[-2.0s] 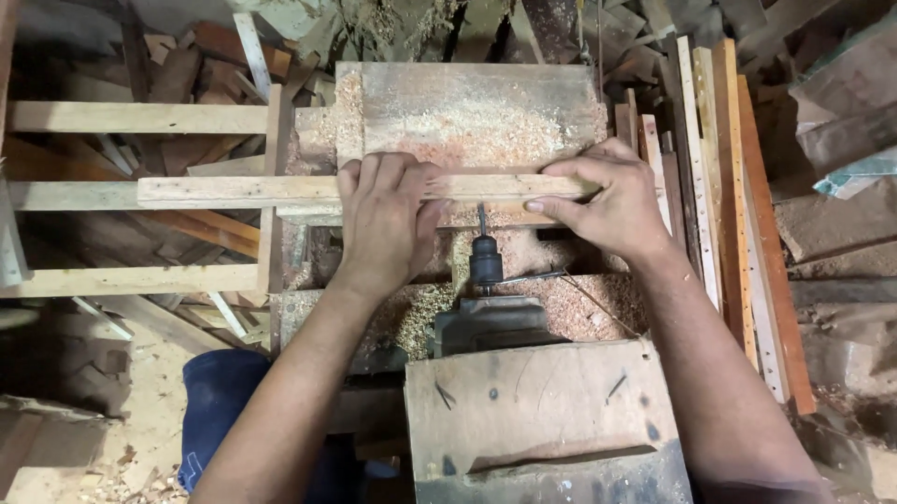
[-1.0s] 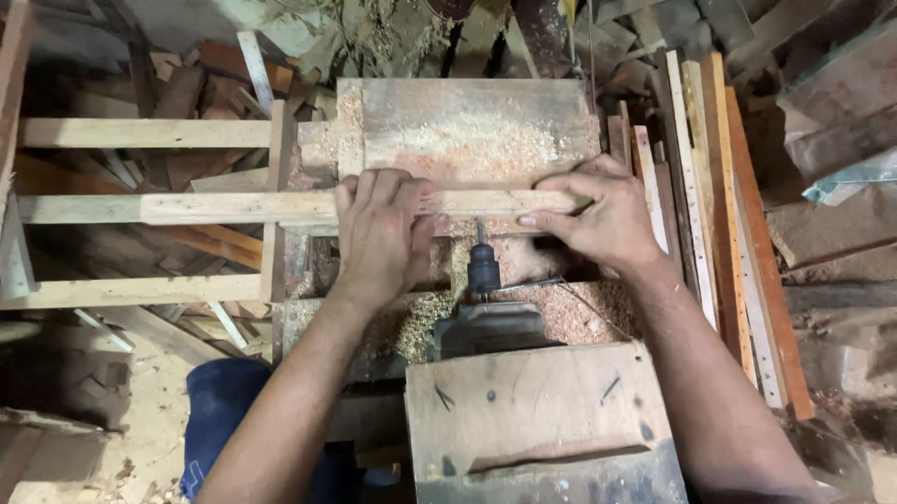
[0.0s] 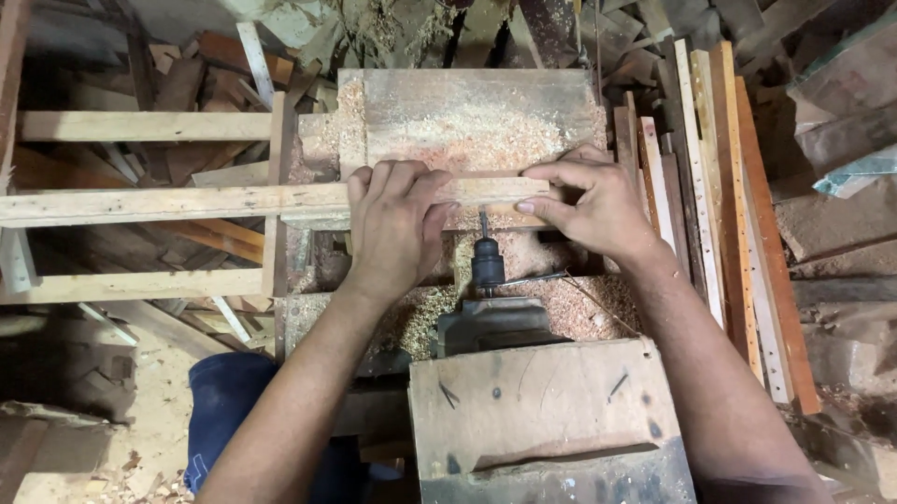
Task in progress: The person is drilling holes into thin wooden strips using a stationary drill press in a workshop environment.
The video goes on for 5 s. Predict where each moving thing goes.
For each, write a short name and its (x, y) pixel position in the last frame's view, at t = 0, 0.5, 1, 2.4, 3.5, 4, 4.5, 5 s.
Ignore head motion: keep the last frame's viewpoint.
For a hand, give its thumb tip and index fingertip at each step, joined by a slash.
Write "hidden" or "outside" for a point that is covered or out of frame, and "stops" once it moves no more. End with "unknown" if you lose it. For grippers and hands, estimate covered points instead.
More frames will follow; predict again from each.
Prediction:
tan wooden strip with drilled holes: (273, 199) (279, 205) (257, 194) (240, 201) (415, 173) (717, 210) (743, 212) hidden
left hand: (453, 207)/(447, 183) (450, 221)/(444, 196) (446, 208)/(442, 181) (446, 209)/(440, 187) (431, 196)/(439, 167) (685, 237)/(678, 229) (758, 319)/(761, 272) (451, 209)/(423, 152)
right hand: (527, 209)/(529, 180) (527, 220)/(529, 190) (513, 210)/(509, 181) (502, 208)/(499, 181) (641, 253)/(625, 224) (794, 377)/(780, 369) (743, 323)/(759, 299) (667, 258)/(660, 224)

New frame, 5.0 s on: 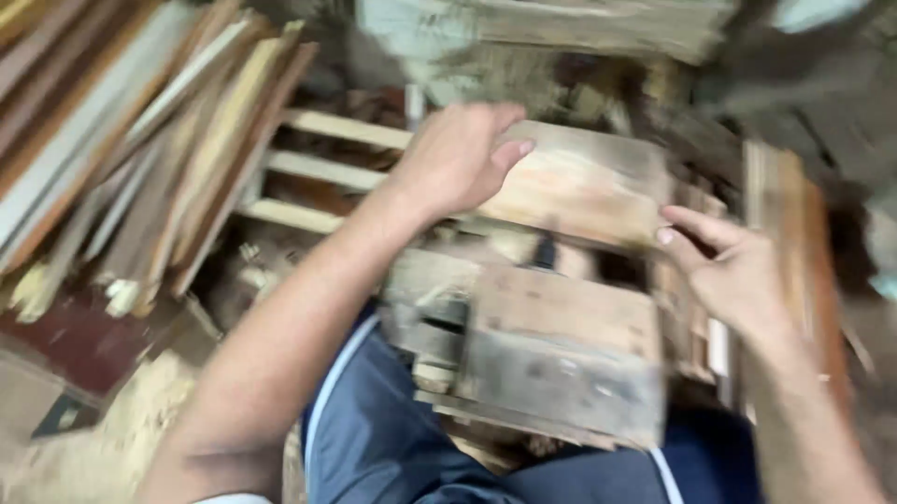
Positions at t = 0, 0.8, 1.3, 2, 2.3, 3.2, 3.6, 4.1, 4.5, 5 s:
pale white wooden strip: hidden hidden hidden hidden hidden (156, 102) (156, 102) (139, 118) (139, 121) (184, 111)
left hand: (528, 145)/(521, 121) (378, 259)/(385, 257) (426, 264)/(414, 259) (409, 235)/(418, 244) (406, 231)/(413, 240) (236, 213)/(228, 210) (158, 222)/(137, 216) (108, 192)/(90, 193) (85, 190)/(77, 184) (97, 196)/(81, 184)
right hand: (664, 234)/(663, 213) (375, 212)/(371, 204) (435, 201)/(430, 192) (437, 212)/(451, 196) (439, 213)/(453, 198) (276, 196)/(273, 182) (164, 191)/(175, 181) (107, 115)/(149, 127) (124, 118)/(157, 124) (171, 90)/(200, 100)

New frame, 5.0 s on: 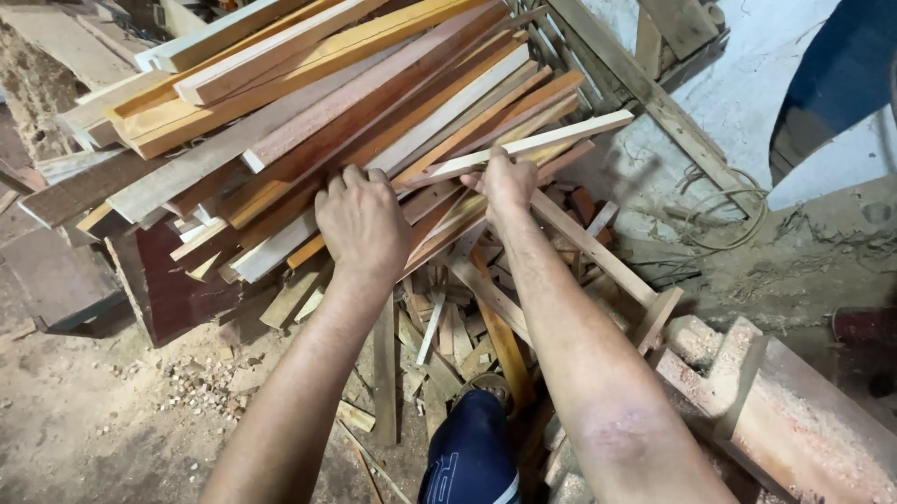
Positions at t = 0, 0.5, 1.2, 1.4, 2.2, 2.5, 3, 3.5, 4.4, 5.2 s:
pale white wooden strip: (476, 161) (528, 163) (487, 230) (502, 260) (547, 285) (742, 413) outside outside outside outside
orange-tan wooden strip: (437, 162) (435, 159) (475, 204) (487, 241) (503, 258) stops
left hand: (383, 215)/(375, 195) (389, 214)/(375, 200) (428, 240)/(415, 240) (450, 277)/(438, 271) (500, 323)/(492, 296) (627, 390)/(629, 368) (813, 458)/(801, 446) (809, 468)/(803, 459) (828, 503)/(839, 493) outside
right hand: (499, 149)/(503, 163) (578, 144)/(573, 146) (524, 195)/(524, 202) (543, 225)/(544, 229) (562, 290)/(572, 277) (699, 431)/(685, 397) outside outside outside outside

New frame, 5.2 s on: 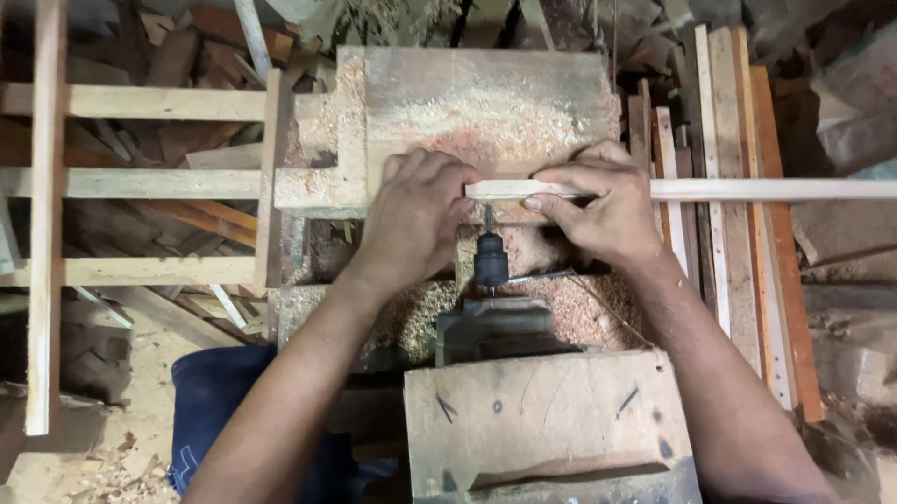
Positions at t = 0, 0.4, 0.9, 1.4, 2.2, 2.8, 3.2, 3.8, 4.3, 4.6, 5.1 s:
pale white wooden strip: (701, 189) (687, 183) (683, 194) (654, 183) (624, 180) (624, 187) (610, 182) (608, 190) (578, 181) (579, 188) (558, 181)
left hand: (468, 206)/(476, 189) (450, 202)/(454, 179) (446, 210)/(455, 192) (420, 208)/(425, 184) (432, 200)/(432, 176) (433, 207)/(430, 187) (454, 200)/(451, 178) (450, 209)/(444, 188) (446, 200)/(446, 177) (450, 203)/(447, 187) (434, 200)/(441, 178)
right hand: (528, 197)/(537, 175) (534, 198)/(545, 175) (531, 203)/(541, 181) (541, 197)/(554, 172) (544, 202)/(556, 164) (540, 203)/(554, 174) (526, 198)/(538, 165) (529, 205)/(543, 178) (529, 197)/(543, 168) stops

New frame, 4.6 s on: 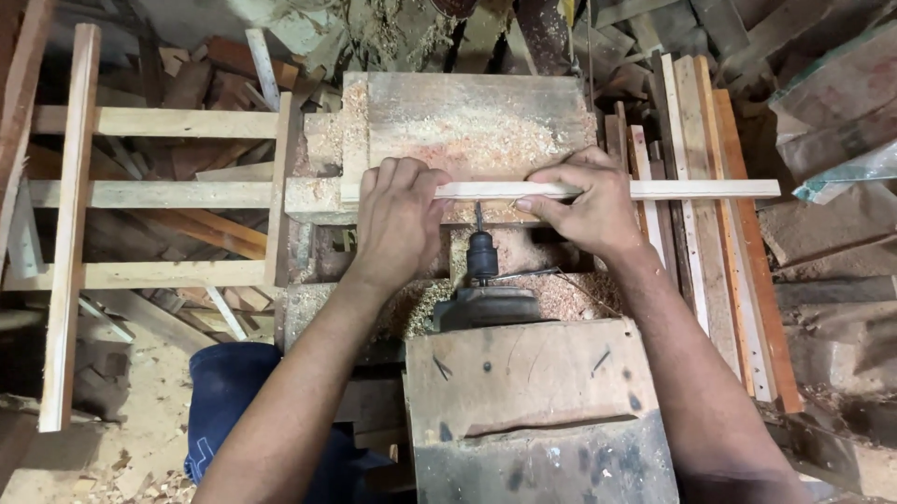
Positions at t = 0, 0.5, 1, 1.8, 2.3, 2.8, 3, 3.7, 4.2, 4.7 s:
pale white wooden strip: (561, 190) (542, 184) (539, 191) (520, 190) (501, 183) (496, 190) (495, 192) (474, 190) (459, 180) (450, 194)

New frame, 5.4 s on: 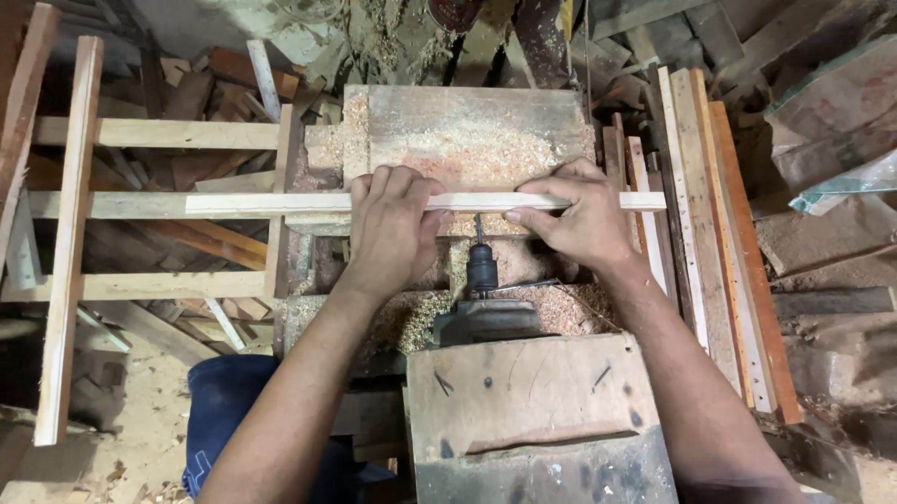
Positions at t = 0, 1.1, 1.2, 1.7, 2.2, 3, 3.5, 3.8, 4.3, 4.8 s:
pale white wooden strip: (426, 202) (399, 205) (396, 209) (376, 202) (371, 207) (349, 209) (332, 203) (322, 209) (311, 203) (303, 214)

